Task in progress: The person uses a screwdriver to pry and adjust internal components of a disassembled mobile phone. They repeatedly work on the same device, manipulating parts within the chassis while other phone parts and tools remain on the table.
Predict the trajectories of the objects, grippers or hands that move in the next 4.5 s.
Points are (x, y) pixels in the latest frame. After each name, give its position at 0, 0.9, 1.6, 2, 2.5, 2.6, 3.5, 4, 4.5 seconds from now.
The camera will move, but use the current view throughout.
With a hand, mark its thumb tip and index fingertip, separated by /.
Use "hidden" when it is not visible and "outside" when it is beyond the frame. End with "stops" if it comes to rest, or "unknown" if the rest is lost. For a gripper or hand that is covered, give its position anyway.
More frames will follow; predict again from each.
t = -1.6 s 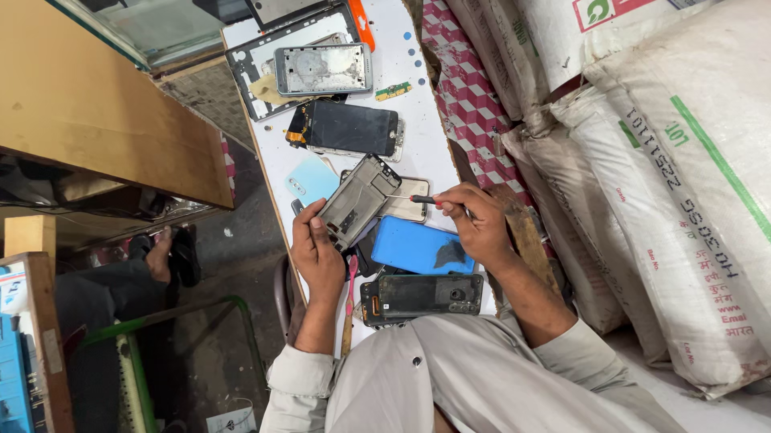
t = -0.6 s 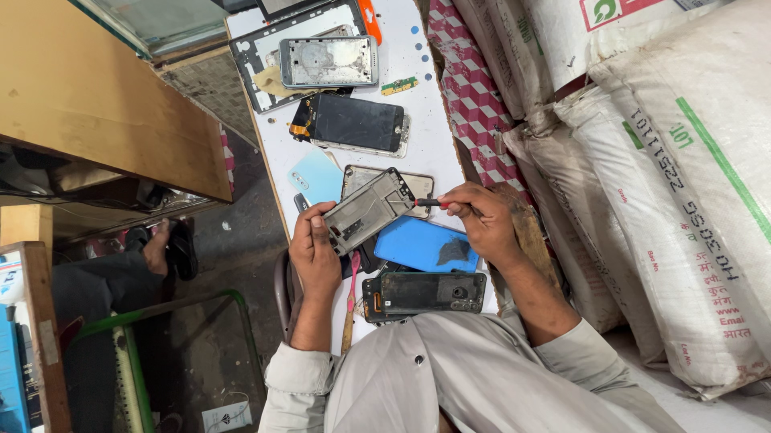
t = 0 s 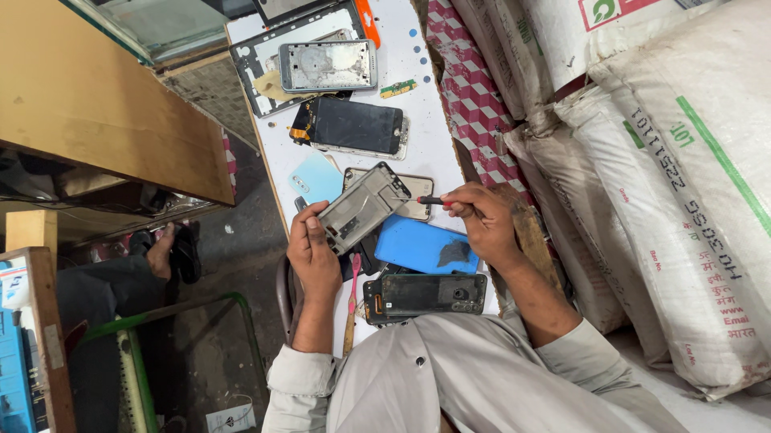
red and black screwdriver: (435, 202) (428, 205) (417, 208) (416, 208) (413, 209) (410, 208) (405, 209) (416, 215) (421, 220)
left hand: (313, 219)/(325, 207) (312, 217)/(317, 204) (319, 215)/(321, 203) (320, 216)/(321, 202) (330, 220)/(333, 203) (332, 221)/(337, 204) (351, 225)/(327, 199) (349, 220)/(342, 202) (347, 219)/(338, 197)
right hand: (451, 204)/(444, 199) (451, 209)/(441, 205) (447, 216)/(430, 210) (442, 216)/(430, 211) (428, 225)/(418, 212) (420, 227)/(416, 214) (402, 210)/(406, 205) (406, 218)/(415, 210) (412, 222)/(413, 207)

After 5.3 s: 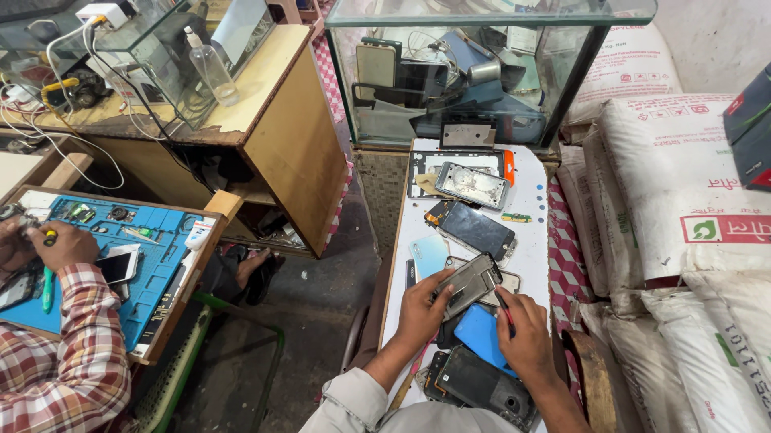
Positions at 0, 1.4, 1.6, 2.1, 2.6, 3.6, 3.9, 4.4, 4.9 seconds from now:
gray metal phone chassis: (466, 286) (463, 294) (466, 299) (479, 300) (495, 291) (463, 280) stops
red and black screwdriver: (505, 308) (520, 298) (520, 299) (526, 301) (538, 298) (519, 301) (528, 298) (545, 311) (546, 319)
left hand: (452, 286)/(452, 269) (444, 287)/(444, 280) (446, 292)/(448, 283) (451, 294)/(449, 286) (458, 300)/(451, 303) (461, 278)/(465, 267) (458, 277)/(461, 264) (464, 280)/(469, 274) (465, 279)/(470, 272)
right hand: (498, 312)/(498, 288) (505, 307)/(508, 291) (501, 308)/(512, 295) (518, 305)/(516, 304) (538, 303)/(528, 304) (508, 307)/(508, 293) (511, 316)/(524, 278) (531, 299)/(519, 298) (533, 305)/(518, 297)

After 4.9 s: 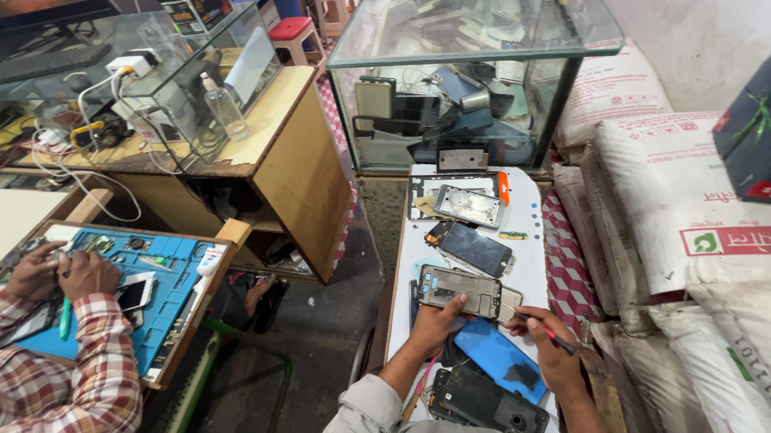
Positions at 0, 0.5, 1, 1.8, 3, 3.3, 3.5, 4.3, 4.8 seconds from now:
right hand: (532, 319)/(517, 311) (524, 321)/(511, 317) (521, 324)/(508, 321) stops

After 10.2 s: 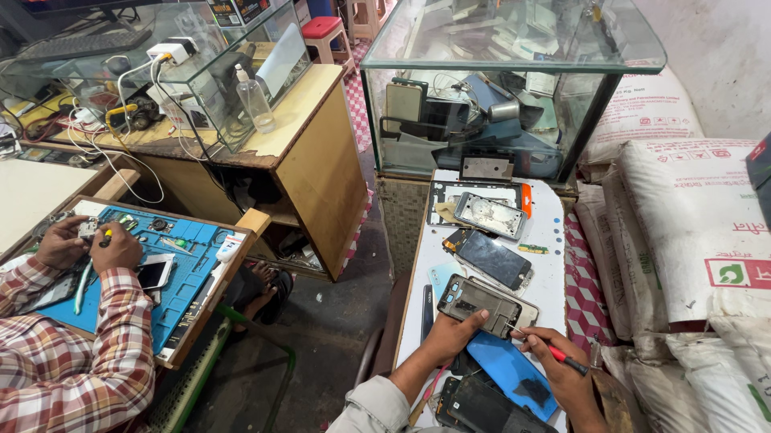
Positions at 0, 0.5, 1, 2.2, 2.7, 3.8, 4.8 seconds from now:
left hand: (484, 312)/(487, 306) (485, 312)/(486, 307) (486, 313)/(487, 304) (479, 312)/(481, 303) (477, 309)/(480, 303) (481, 316)/(481, 307) (484, 327)/(481, 322)

